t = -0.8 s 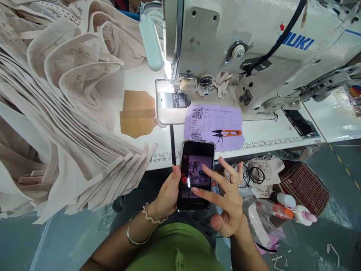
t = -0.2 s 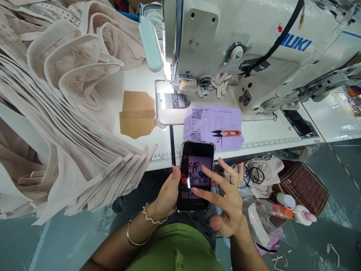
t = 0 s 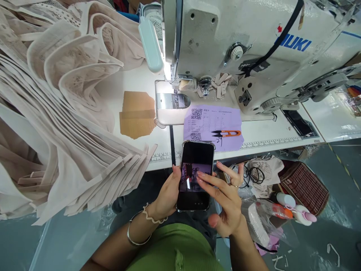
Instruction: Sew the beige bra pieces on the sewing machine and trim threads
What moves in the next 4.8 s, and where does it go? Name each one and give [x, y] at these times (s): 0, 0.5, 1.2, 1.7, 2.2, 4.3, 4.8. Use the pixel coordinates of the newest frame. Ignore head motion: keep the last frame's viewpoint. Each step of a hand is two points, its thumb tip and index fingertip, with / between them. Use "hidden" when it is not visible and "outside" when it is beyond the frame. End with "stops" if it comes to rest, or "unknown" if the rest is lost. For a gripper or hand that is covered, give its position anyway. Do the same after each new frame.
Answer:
black smartphone: [195, 175] [195, 175] [194, 173] [195, 173] [200, 175] [203, 172] [203, 172]
left hand: [179, 163]/[201, 162] [179, 162]/[203, 163] [178, 158]/[205, 162] [179, 159]/[205, 164] [184, 161]/[206, 158] [202, 185]/[203, 158] [205, 185]/[203, 156]
right hand: [214, 224]/[197, 182] [221, 218]/[202, 182] [215, 240]/[197, 205] [216, 241]/[198, 203] [229, 214]/[218, 180] [230, 229]/[209, 189] [230, 228]/[212, 191]

